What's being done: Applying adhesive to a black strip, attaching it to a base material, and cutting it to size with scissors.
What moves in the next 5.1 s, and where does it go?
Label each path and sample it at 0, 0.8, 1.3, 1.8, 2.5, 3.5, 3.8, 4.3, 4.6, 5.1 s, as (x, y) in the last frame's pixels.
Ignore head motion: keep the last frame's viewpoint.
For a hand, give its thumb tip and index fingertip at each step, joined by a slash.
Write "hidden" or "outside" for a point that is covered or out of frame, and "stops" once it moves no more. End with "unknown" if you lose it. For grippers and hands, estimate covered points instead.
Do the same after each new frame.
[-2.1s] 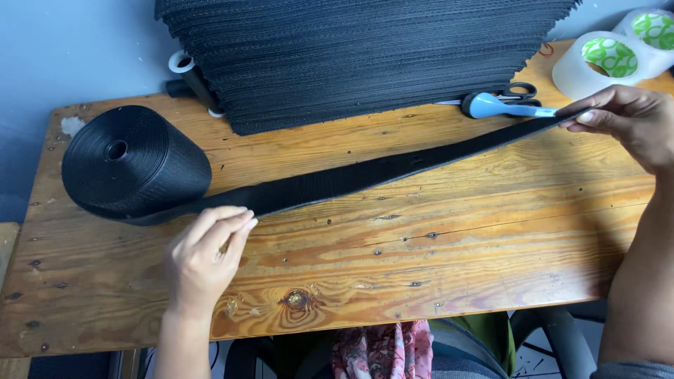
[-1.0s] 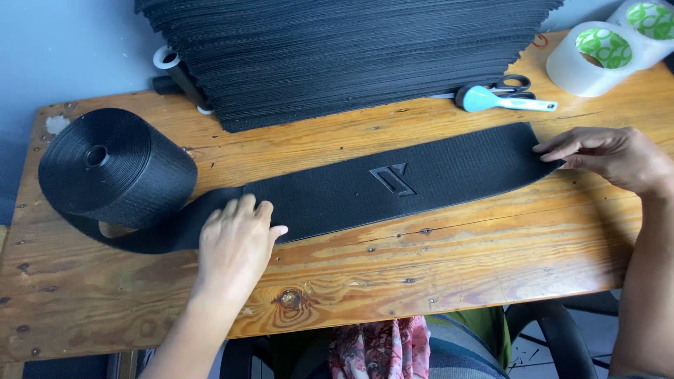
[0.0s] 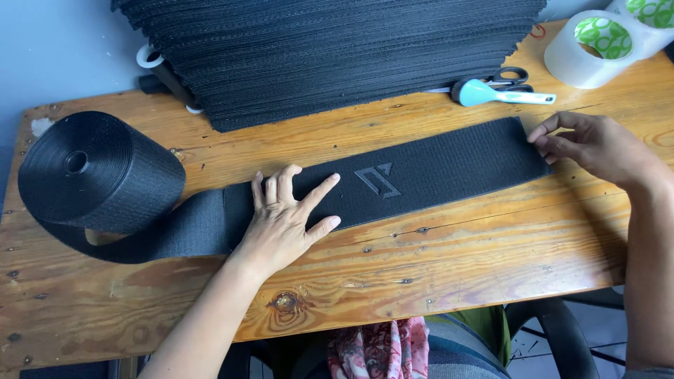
right hand: (541, 141)/(534, 142) (544, 147)/(547, 134) (551, 140)/(544, 130) (536, 156)/(545, 155) (540, 168)/(561, 154) (545, 151)/(562, 176) (544, 157)/(556, 178) stops

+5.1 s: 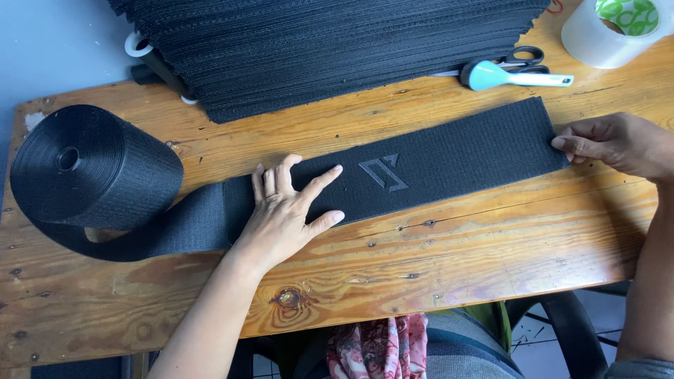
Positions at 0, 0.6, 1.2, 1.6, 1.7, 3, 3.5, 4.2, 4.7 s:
clear tape roll with green core: (612, 29) (612, 29) (612, 29) (612, 29) (612, 29) (505, 141) (596, 91) stops
black-handled scissors: (504, 64) (504, 64) (504, 64) (504, 64) (504, 64) (504, 64) (504, 64) (569, 70) (545, 73)
light blue brush: (509, 78) (509, 78) (509, 78) (509, 78) (509, 78) (509, 78) (509, 78) (514, 97) (504, 84)
right hand: (556, 143)/(576, 162) (549, 144)/(585, 158) (549, 117)/(568, 110) (576, 29)/(581, 9) (596, 20)/outside (506, 190)/(511, 162) (536, 53)/(529, 49) (596, 72)/(589, 59) (497, 148)/(469, 161)

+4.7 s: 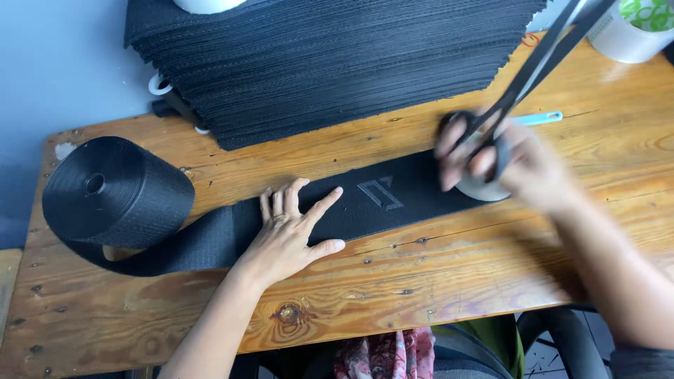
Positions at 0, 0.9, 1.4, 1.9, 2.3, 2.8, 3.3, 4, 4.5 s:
black fabric strip with logo: (388, 194) (463, 156) (461, 159) stops
large roll of black hook-and-loop tape: (118, 193) (131, 193) (131, 195) (131, 195) (131, 195) (131, 195) (127, 193) (83, 192) (84, 185)
black-handled scissors: (510, 100) (434, 122) (440, 120) (428, 125) (419, 131) (367, 147) stops
left hand: (340, 242)/(339, 189) (429, 212)/(410, 169) (433, 213)/(388, 134) (397, 236)/(364, 182) (387, 242)/(356, 198) (324, 239)/(311, 184) (130, 240)/(114, 201) (111, 219)/(97, 184) (135, 228)/(130, 200)
right hand: (473, 165)/(453, 178) (406, 163)/(405, 146) (410, 156)/(410, 142) (403, 157)/(405, 151) (392, 168)/(394, 156) (349, 179)/(350, 172) stops

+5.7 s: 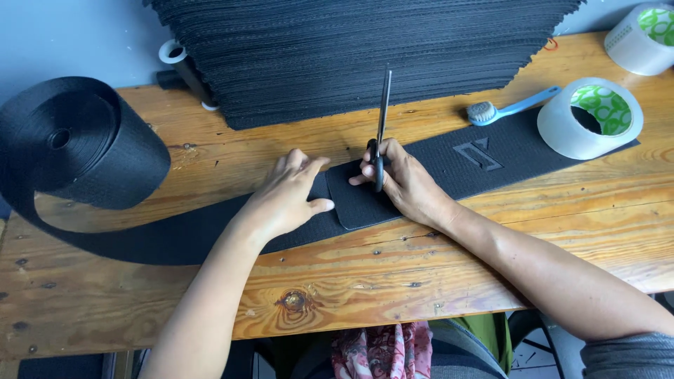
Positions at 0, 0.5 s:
left hand: (327, 205)/(324, 162) (317, 192)/(320, 166)

